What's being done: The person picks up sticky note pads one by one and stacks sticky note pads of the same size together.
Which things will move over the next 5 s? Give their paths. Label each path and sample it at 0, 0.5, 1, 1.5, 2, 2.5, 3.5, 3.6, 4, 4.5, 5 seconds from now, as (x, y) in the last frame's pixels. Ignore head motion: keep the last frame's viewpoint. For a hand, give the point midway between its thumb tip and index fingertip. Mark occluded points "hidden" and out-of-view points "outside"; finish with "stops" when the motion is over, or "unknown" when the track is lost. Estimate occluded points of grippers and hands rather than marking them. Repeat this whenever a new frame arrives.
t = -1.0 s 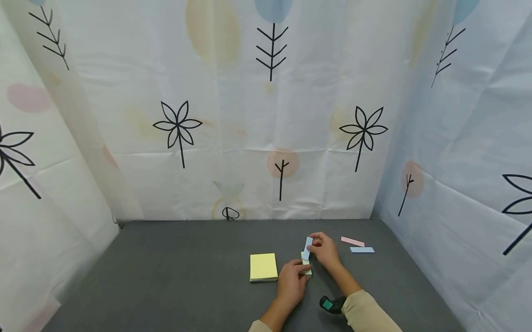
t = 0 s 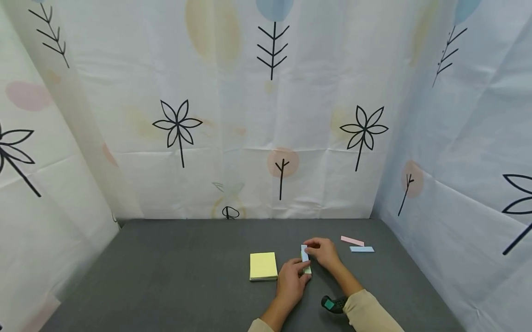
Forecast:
narrow blue sticky note pad: (362, 249) (362, 249) (362, 249) (362, 249) (362, 249) (362, 249) (359, 249) (359, 249) (352, 249) (341, 249) (338, 251)
right hand: (304, 249) (303, 251) (304, 252) (304, 252) (322, 246) (345, 247) (357, 254) (357, 255) (350, 256) (338, 255) (333, 254)

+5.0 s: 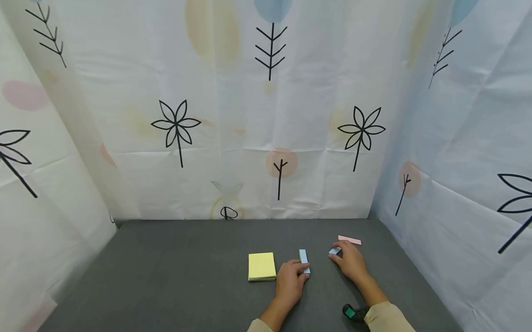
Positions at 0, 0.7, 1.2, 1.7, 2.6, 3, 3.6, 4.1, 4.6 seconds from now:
narrow blue sticky note pad: (337, 250) (336, 249) (336, 249) (337, 248) (334, 248) (330, 243) (310, 241) (304, 247) (304, 249)
right hand: (332, 253) (333, 252) (334, 251) (338, 248) (337, 245) (333, 239) (312, 238) (304, 243) (303, 245)

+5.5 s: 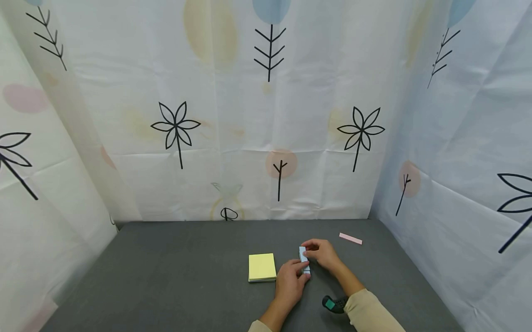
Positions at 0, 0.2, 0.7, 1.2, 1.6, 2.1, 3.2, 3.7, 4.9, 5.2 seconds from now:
narrow pink sticky note pad: (351, 238) (351, 238) (351, 238) (351, 238) (351, 238) (351, 238) (342, 239) (335, 245) stops
right hand: (301, 251) (302, 252) (302, 254) (302, 254) (308, 246) (331, 240) (337, 242) (330, 245) stops

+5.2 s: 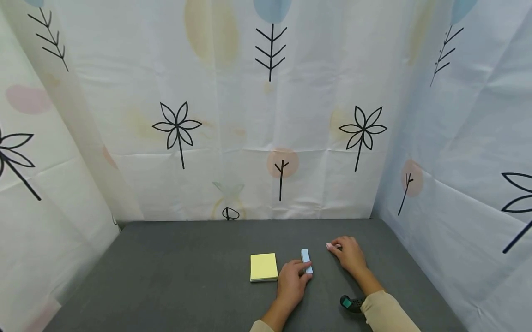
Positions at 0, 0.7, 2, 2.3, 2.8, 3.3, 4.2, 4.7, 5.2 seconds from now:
narrow pink sticky note pad: (335, 245) (337, 244) (334, 243) (332, 242) (321, 237) (309, 242) (305, 253) (306, 258) (306, 259)
right hand: (330, 247) (340, 244) (338, 243) (336, 241) (323, 234) (309, 238) (305, 245) (304, 249) (304, 250)

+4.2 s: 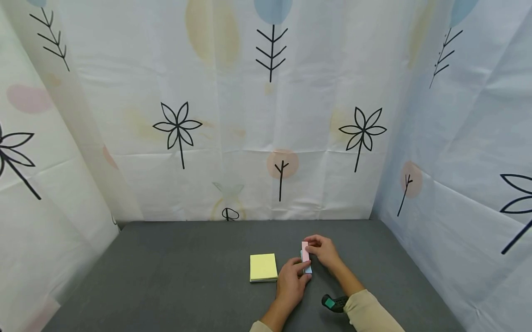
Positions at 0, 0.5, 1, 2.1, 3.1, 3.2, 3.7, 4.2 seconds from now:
left hand: (310, 270) (310, 270) (309, 270) (310, 272) (278, 269) (273, 270) (253, 277) (253, 280)
right hand: (304, 246) (303, 249) (303, 250) (311, 246) (292, 243) (288, 247) (272, 270) (268, 277)

